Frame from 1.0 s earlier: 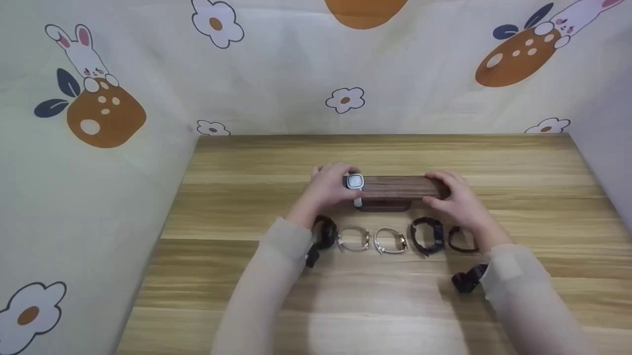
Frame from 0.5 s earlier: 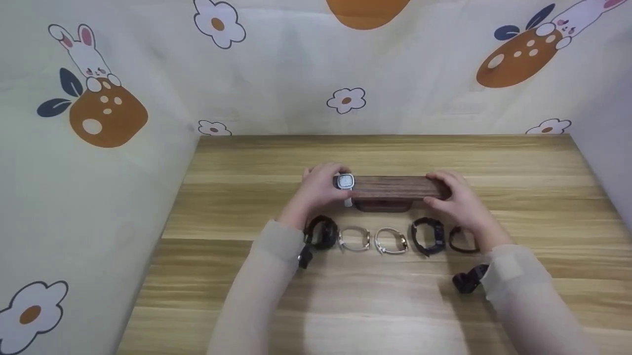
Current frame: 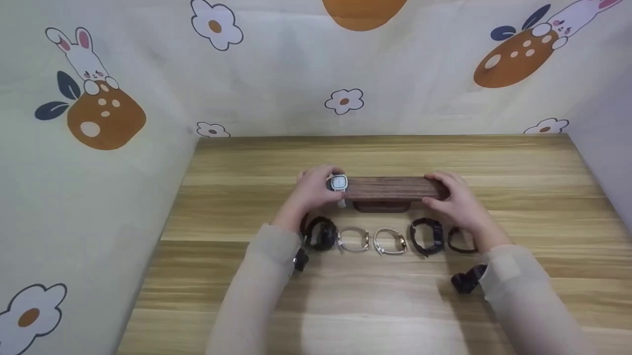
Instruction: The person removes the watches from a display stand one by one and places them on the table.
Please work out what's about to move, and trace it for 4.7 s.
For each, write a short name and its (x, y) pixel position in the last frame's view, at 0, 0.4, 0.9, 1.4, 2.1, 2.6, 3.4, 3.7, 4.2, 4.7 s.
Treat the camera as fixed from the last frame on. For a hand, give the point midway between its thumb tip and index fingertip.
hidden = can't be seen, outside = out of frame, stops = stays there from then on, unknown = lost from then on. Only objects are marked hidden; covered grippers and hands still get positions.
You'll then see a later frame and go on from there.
pale square-faced digital watch: (339, 184) (335, 185) (336, 185) (336, 185) (329, 183) (323, 183) (305, 187) (297, 193) (288, 206) (281, 215)
left hand: (341, 187) (337, 190) (337, 192) (336, 193) (328, 189) (322, 189) (306, 191) (297, 198) (288, 210) (280, 220)

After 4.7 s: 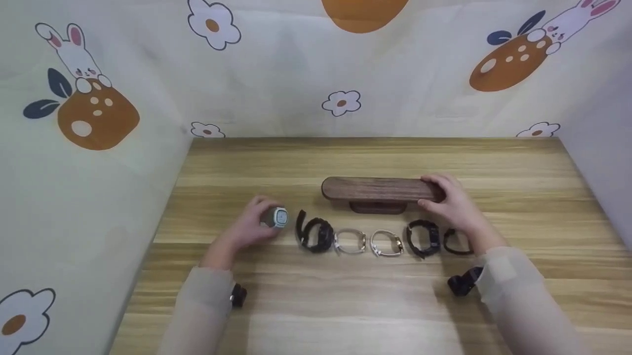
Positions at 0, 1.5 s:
pale square-faced digital watch: (278, 217) (280, 232)
left hand: (277, 222) (280, 236)

